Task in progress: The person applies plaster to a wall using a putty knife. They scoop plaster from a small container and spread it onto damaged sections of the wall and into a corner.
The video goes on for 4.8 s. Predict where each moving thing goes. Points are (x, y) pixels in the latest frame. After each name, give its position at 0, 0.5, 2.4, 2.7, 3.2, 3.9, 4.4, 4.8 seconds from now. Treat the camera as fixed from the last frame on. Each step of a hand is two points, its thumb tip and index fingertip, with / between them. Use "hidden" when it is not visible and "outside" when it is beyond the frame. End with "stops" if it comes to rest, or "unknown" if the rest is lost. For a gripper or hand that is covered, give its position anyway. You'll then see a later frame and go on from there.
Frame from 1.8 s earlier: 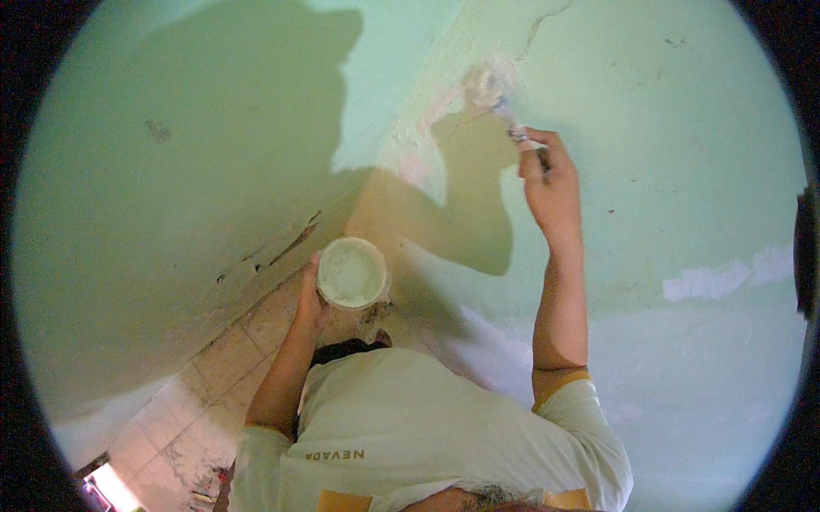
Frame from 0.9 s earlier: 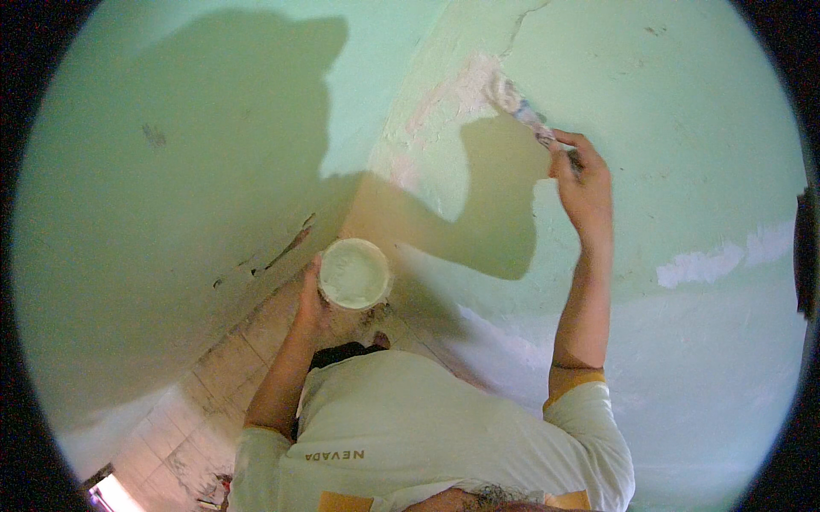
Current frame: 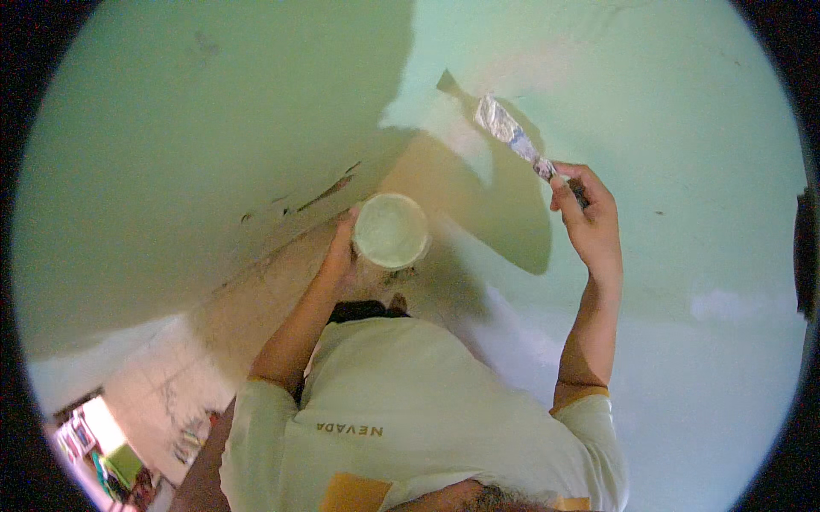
small round white plaster tub: (391, 232) (428, 198) (398, 220) (406, 215) (407, 214) (379, 204) stops
putty knife with dark handle: (530, 152) (526, 162) (439, 215) (451, 200) (449, 206) (450, 202) (470, 185) (459, 176)
left hand: (353, 210)/(374, 211) (386, 180)/(403, 185) (362, 209)/(370, 210) (372, 209)/(378, 207) (369, 206)/(376, 206) (341, 198)/(352, 198) (337, 192)/(350, 190) (345, 191)/(356, 191)
right hand: (557, 183)/(555, 173) (561, 166)/(549, 165) (456, 225)/(443, 213) (464, 203)/(459, 197) (466, 218)/(457, 205) (480, 224)/(465, 206) (503, 195)/(490, 183) (493, 176)/(481, 177)

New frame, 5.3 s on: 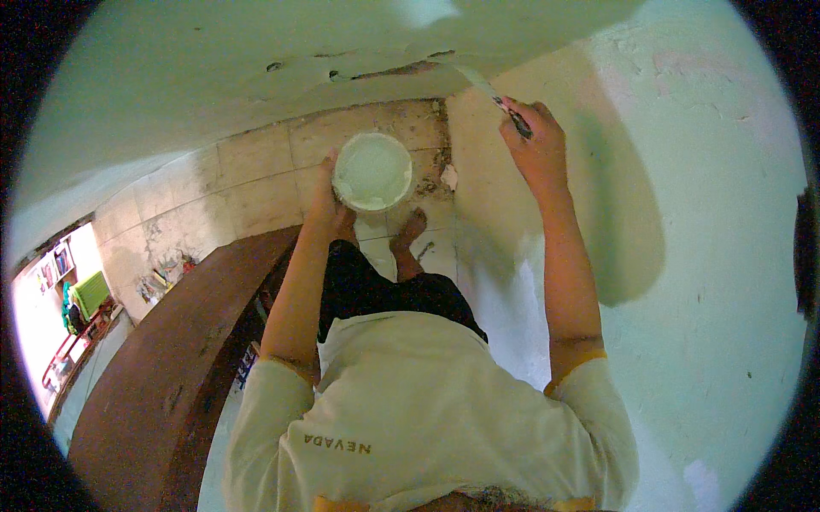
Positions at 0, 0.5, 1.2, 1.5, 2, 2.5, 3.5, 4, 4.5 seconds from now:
small round white plaster tub: (373, 172) (364, 184) (374, 190) (370, 191) (370, 191) (374, 197) (377, 198) (374, 197) (366, 203)
putty knife with dark handle: (495, 97) (475, 81) (458, 76) (445, 78) (456, 67) (452, 77) (473, 85) (443, 83) (400, 87)
left hand: (329, 151)/(353, 146) (317, 165)/(345, 160) (328, 171)/(355, 171) (322, 175)/(350, 174) (321, 173)/(347, 171) (329, 176)/(351, 174) (331, 175)/(353, 170) (328, 178)/(351, 173) (320, 184)/(341, 177)
right hand: (507, 121)/(508, 102) (474, 102)/(483, 84) (459, 95)/(465, 79) (446, 99)/(452, 78) (456, 88)/(463, 71) (449, 95)/(458, 77) (476, 97)/(482, 85) (449, 99)/(455, 87) (405, 92)/(407, 83)

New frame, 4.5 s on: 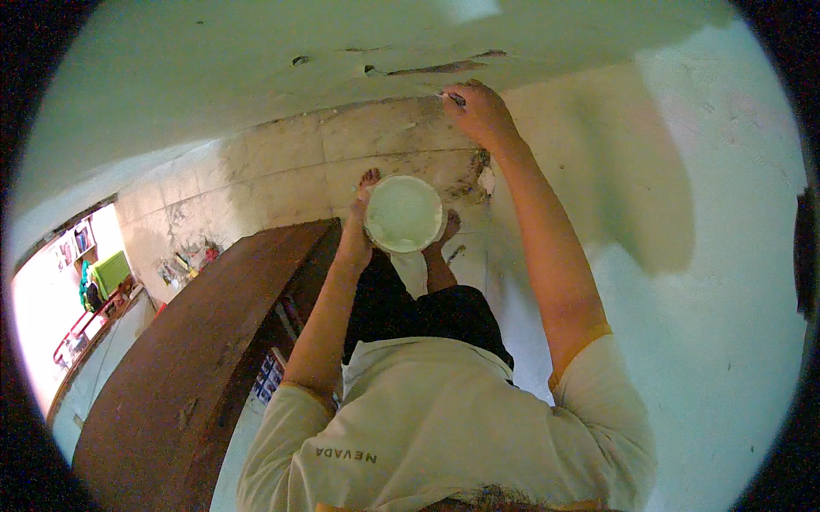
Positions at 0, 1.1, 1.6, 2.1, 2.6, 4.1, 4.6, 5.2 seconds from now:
small round white plaster tub: (404, 214) (390, 220) (385, 216) (376, 215) (381, 218) (378, 218) (384, 219) (372, 216)
putty knife with dark handle: (443, 93) (389, 90) (369, 79) (369, 87) (367, 89) (359, 80) (349, 57) (324, 81)
left hand: (356, 193)/(378, 184) (346, 204)/(368, 197) (340, 203)/(365, 195) (331, 204)/(357, 195) (338, 205)/(362, 195) (334, 212)/(358, 201) (340, 214)/(362, 201) (330, 210)/(353, 198)
right hand: (450, 100)/(451, 89) (388, 92)/(396, 83) (371, 91)/(374, 78) (373, 105)/(374, 90) (373, 106)/(373, 92) (371, 89)/(377, 77) (356, 51)/(368, 53) (334, 87)/(333, 74)

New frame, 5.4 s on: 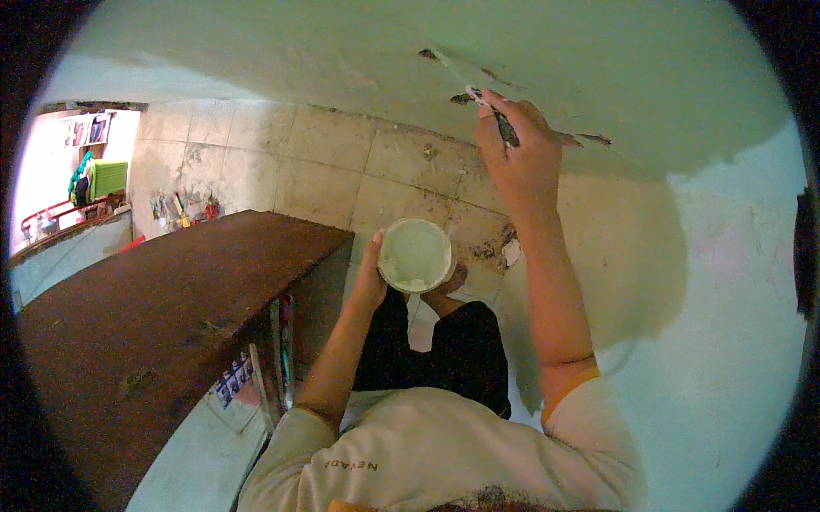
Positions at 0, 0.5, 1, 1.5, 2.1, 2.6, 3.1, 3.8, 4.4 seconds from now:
small round white plaster tub: (415, 256) (428, 217) (438, 179) (434, 180) (442, 173) stops
putty knife with dark handle: (474, 93) (521, 169) (508, 137) (520, 148) (504, 181) (497, 149) (503, 152) (464, 188) (468, 189)
left hand: (372, 234)/(396, 228) (394, 198)/(414, 197) (410, 168)/(425, 162) (410, 167)/(425, 161) (420, 159)/(431, 155) stops
right hand: (480, 114)/(486, 98) (530, 181)/(533, 173) (525, 151)/(528, 143) (526, 157)/(529, 150) (514, 190)/(516, 186) (507, 158)/(512, 151) (511, 163)/(517, 157) (469, 190)/(476, 187) (474, 190)/(479, 187)

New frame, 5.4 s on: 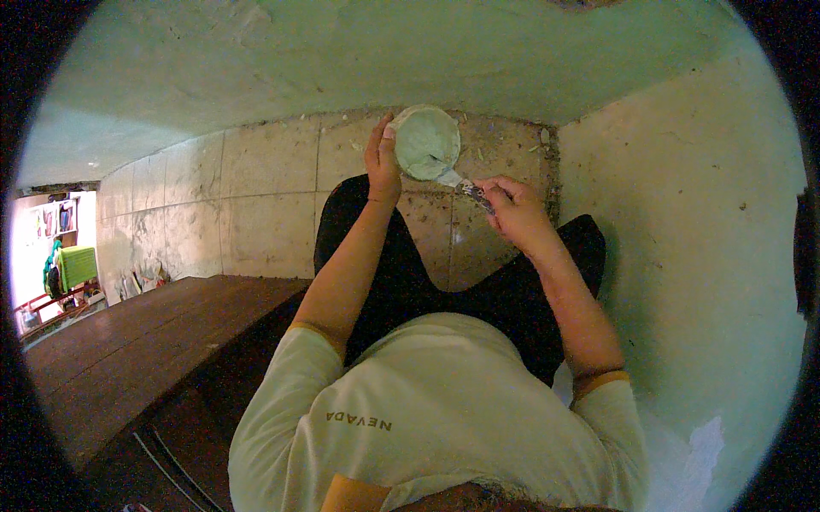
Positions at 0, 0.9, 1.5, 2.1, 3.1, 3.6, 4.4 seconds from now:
small round white plaster tub: (425, 142) (428, 144) (431, 152) (421, 148) (412, 144) stops
putty knife with dark handle: (464, 186) (455, 183) (460, 177) (459, 173) outside outside outside
left hand: (387, 130)/(392, 118) (386, 131)/(399, 128) (398, 134)/(402, 131) (380, 134)/(396, 132) (369, 134)/(390, 130) stops
right hand: (485, 185)/(477, 187) (472, 188)/(470, 182) (484, 182)/(478, 188) (493, 189)/(486, 196) outside outside outside

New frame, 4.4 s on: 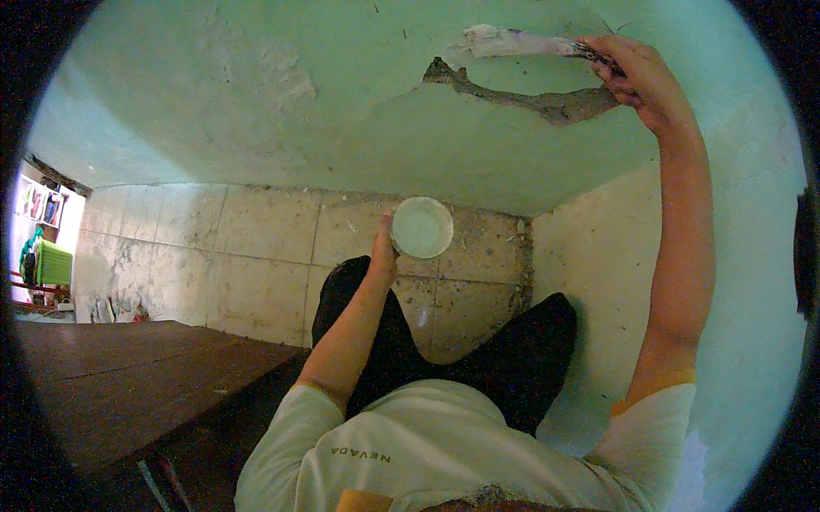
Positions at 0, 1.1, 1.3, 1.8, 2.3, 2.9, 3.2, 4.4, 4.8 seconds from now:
putty knife with dark handle: (556, 46) (467, 109) (469, 125) (464, 130) (474, 123) (459, 118) (470, 133) (467, 139) (465, 125)
right hand: (595, 41)/(581, 45) (468, 143)/(480, 124) (471, 161)/(483, 143) (469, 161)/(481, 148) (468, 151)/(478, 140) (463, 142)/(472, 134) (474, 164)/(483, 158) (466, 168)/(479, 161) (464, 151)/(477, 144)

